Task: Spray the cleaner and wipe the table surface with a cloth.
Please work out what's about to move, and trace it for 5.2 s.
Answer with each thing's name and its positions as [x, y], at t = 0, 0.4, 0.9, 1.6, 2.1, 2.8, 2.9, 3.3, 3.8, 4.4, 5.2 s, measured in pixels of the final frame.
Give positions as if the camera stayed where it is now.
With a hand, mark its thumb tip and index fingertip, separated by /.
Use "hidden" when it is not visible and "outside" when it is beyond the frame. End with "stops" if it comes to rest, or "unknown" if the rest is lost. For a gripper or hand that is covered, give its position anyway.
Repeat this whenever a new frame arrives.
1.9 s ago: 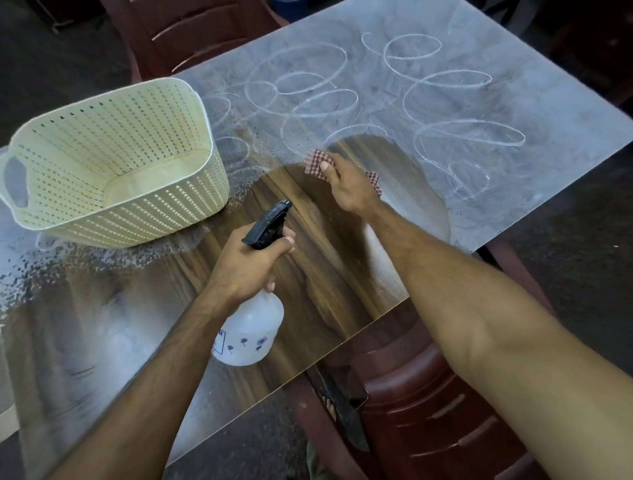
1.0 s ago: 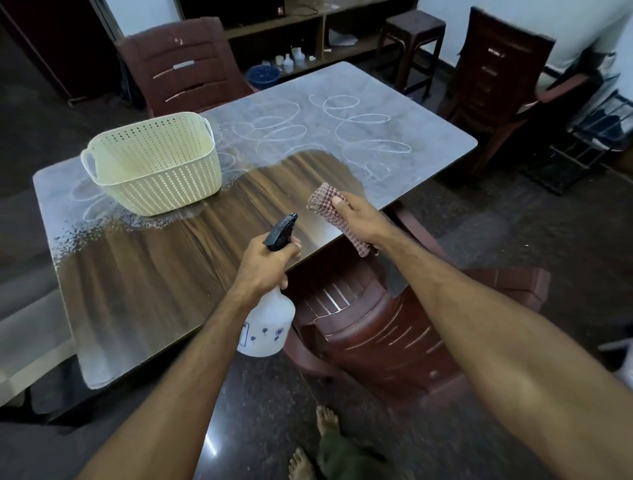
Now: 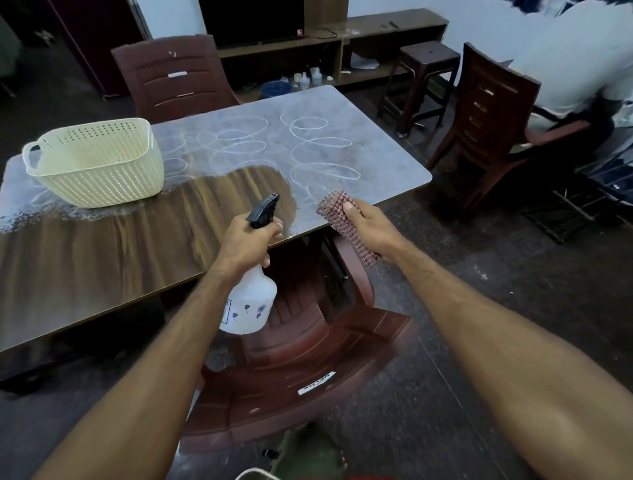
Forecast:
white spray bottle with black nozzle: [252, 282] [292, 260] [310, 247] [358, 225] [340, 200] [360, 203] [367, 208] [381, 227] [373, 223] [349, 223] [339, 229]
red and white checkered cloth: [345, 223] [362, 205] [365, 185] [369, 153] [350, 144] [324, 134] [321, 138] [316, 148] [331, 178] [323, 202] [310, 188]
left hand: [277, 223]/[280, 227] [308, 209]/[308, 212] [314, 202]/[314, 207] [345, 184]/[344, 192] [327, 168]/[328, 172] [337, 180]/[341, 183] [341, 185]/[346, 187] [346, 207]/[352, 207] [339, 206]/[340, 203] [316, 204]/[315, 200] [307, 209]/[307, 205]
right hand: [346, 203]/[339, 204] [363, 186]/[356, 190] [363, 170]/[355, 175] [366, 139]/[358, 149] [346, 131]/[340, 138] [317, 121]/[312, 129] [315, 126]/[309, 135] [310, 137]/[304, 146] [336, 184]/[320, 188] [334, 214]/[311, 212] [314, 198]/[295, 195]

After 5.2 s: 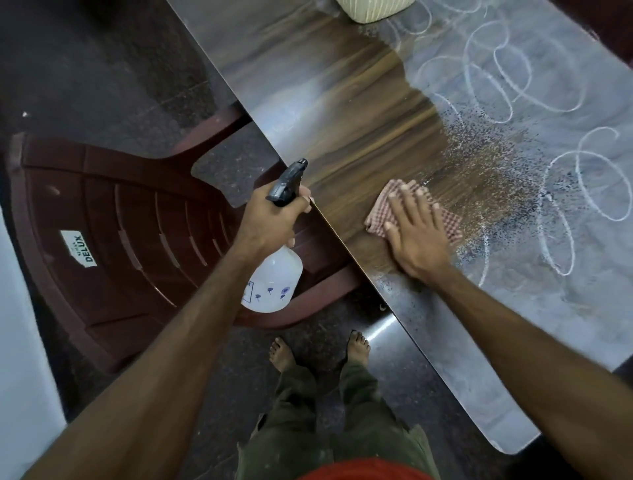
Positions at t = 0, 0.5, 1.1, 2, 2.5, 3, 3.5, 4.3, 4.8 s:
white spray bottle with black nozzle: [277, 257] [335, 255] [369, 221] [382, 202] [394, 216] [395, 245] [384, 269] [384, 302] [384, 429]
red and white checkered cloth: [410, 214] [438, 236] [466, 211] [509, 131] [516, 183] [494, 227] [490, 201] [487, 208] [498, 237]
left hand: [303, 200]/[309, 198] [364, 199]/[368, 197] [402, 165]/[406, 163] [413, 148]/[416, 150] [427, 161]/[427, 163] [431, 193]/[431, 193] [416, 216]/[417, 217] [414, 247]/[416, 248] [419, 364]/[416, 370]
right hand: [388, 223]/[394, 194] [413, 250]/[417, 219] [442, 223]/[443, 195] [487, 125]/[502, 107] [491, 192]/[496, 166] [470, 241]/[471, 214] [465, 210]/[471, 184] [465, 215]/[464, 191] [476, 242]/[470, 219]

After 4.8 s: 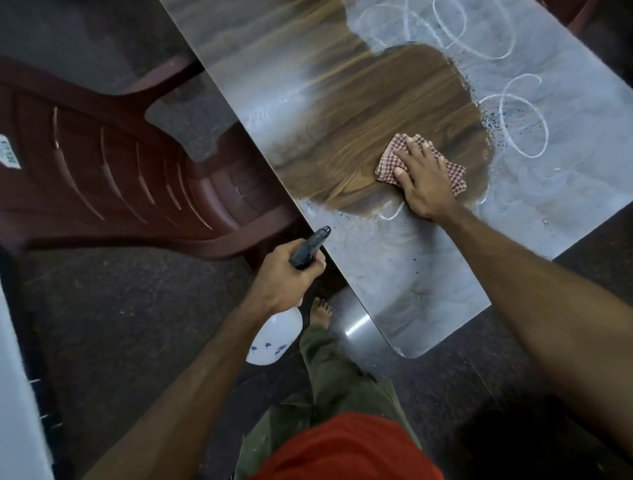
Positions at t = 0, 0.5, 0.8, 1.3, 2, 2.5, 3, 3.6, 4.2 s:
white spray bottle with black nozzle: [282, 314] [314, 381] [306, 355] [348, 391] [349, 389] [330, 349] [307, 331] [274, 324] [284, 317]
red and white checkered cloth: [418, 164] [418, 175] [418, 176] [417, 174] [438, 225] [391, 243] [363, 200] [323, 163] [354, 215]
left hand: [320, 258]/[318, 264] [353, 321]/[348, 328] [322, 285]/[323, 287] [369, 324]/[368, 328] [362, 322]/[359, 317] [342, 286]/[340, 279] [316, 270]/[314, 262] [285, 262]/[285, 255] [301, 255]/[300, 250]
right hand: [398, 168]/[396, 149] [400, 182]/[401, 157] [396, 185]/[397, 156] [397, 186]/[397, 157] [423, 249]/[413, 213] [377, 273]/[366, 235] [345, 218]/[341, 183] [307, 179]/[296, 154] [335, 237]/[328, 206]

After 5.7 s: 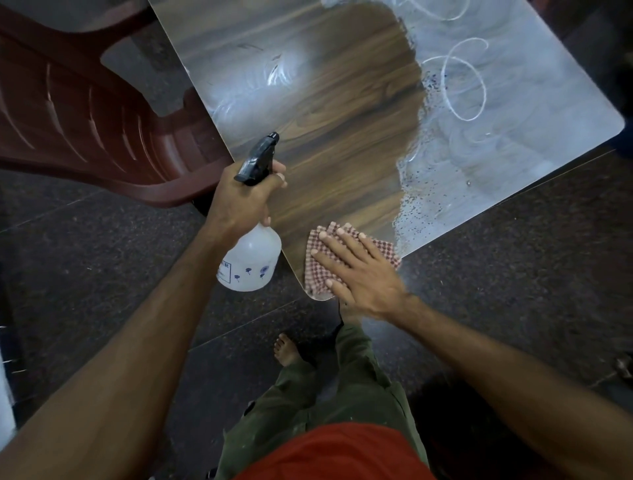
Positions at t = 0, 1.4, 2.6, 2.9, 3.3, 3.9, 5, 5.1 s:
white spray bottle with black nozzle: [251, 233] [298, 205] [372, 196] [364, 180] [363, 164] [347, 175] [392, 161] [392, 158]
red and white checkered cloth: [346, 259] [408, 167] [417, 190] [404, 182] [402, 179] [453, 141] [516, 150] [506, 143]
left hand: [278, 176]/[280, 174] [333, 152]/[334, 152] [435, 161]/[426, 165] [417, 135]/[410, 144] [409, 111]/[404, 119] [383, 122]/[390, 123] [432, 107]/[435, 109] [432, 104]/[435, 106]
right hand: [328, 279]/[320, 246] [379, 171]/[391, 143] [377, 189]/[384, 174] [373, 190]/[383, 162] [374, 191]/[384, 161] [428, 140]/[444, 117] [489, 148]/[504, 127] [480, 137]/[501, 117]

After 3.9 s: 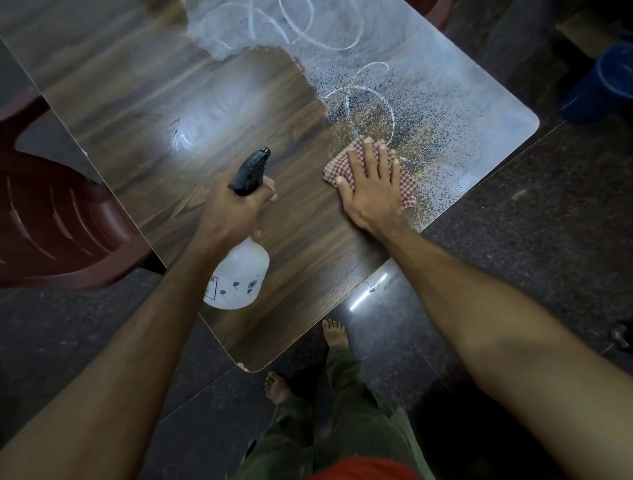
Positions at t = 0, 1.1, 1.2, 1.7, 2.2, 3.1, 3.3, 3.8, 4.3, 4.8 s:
white spray bottle with black nozzle: [241, 249] [287, 224] [287, 220] [294, 215] [297, 210] [268, 205] [269, 201] [269, 200] [271, 201] [298, 192]
red and white checkered cloth: [369, 173] [434, 169] [424, 163] [446, 157] [414, 174] [391, 117] [352, 165] [378, 140] [409, 164] [420, 155]
left hand: [269, 185]/[274, 187] [317, 161]/[321, 161] [316, 157]/[320, 158] [323, 153]/[328, 151] [322, 148]/[327, 146] [290, 144]/[296, 143] [293, 141]/[299, 139] [299, 141]/[304, 140] [301, 140]/[306, 138] [324, 127]/[328, 126]
right hand: [342, 178]/[356, 150] [406, 173]/[420, 146] [396, 163]/[415, 137] [417, 157]/[433, 134] [389, 186]/[395, 156] [366, 120]/[372, 96] [333, 184]/[320, 158] [349, 155]/[352, 124] [386, 179]/[381, 150] [396, 169]/[394, 140]

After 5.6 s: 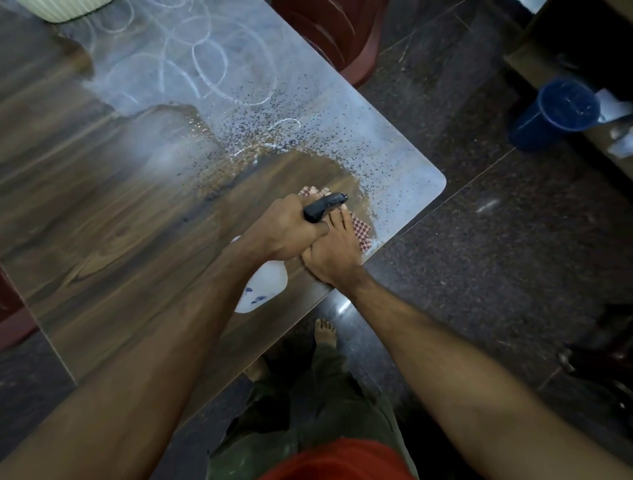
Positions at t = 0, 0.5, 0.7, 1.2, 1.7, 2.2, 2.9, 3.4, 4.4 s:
white spray bottle with black nozzle: [271, 268] [269, 253] [259, 246] [246, 218] [248, 234] [253, 223] [246, 218] [238, 220] [207, 209]
red and white checkered cloth: [334, 220] [333, 223] [327, 221] [323, 219] [367, 214] [373, 211] [392, 183] [334, 183] [362, 131]
left hand: [322, 228]/[317, 231] [319, 201]/[311, 208] [310, 196]/[303, 202] [286, 162]/[282, 172] [286, 181]/[289, 183] [289, 170]/[293, 171] [272, 159]/[278, 157] [260, 160]/[265, 158] [224, 151]/[230, 148]
right hand: [302, 234]/[310, 205] [297, 234]/[307, 213] [296, 235]/[306, 209] [297, 234]/[305, 205] [341, 219]/[354, 192] [346, 224]/[356, 195] [366, 190]/[379, 162] [310, 201]/[314, 169] [336, 135]/[350, 110]

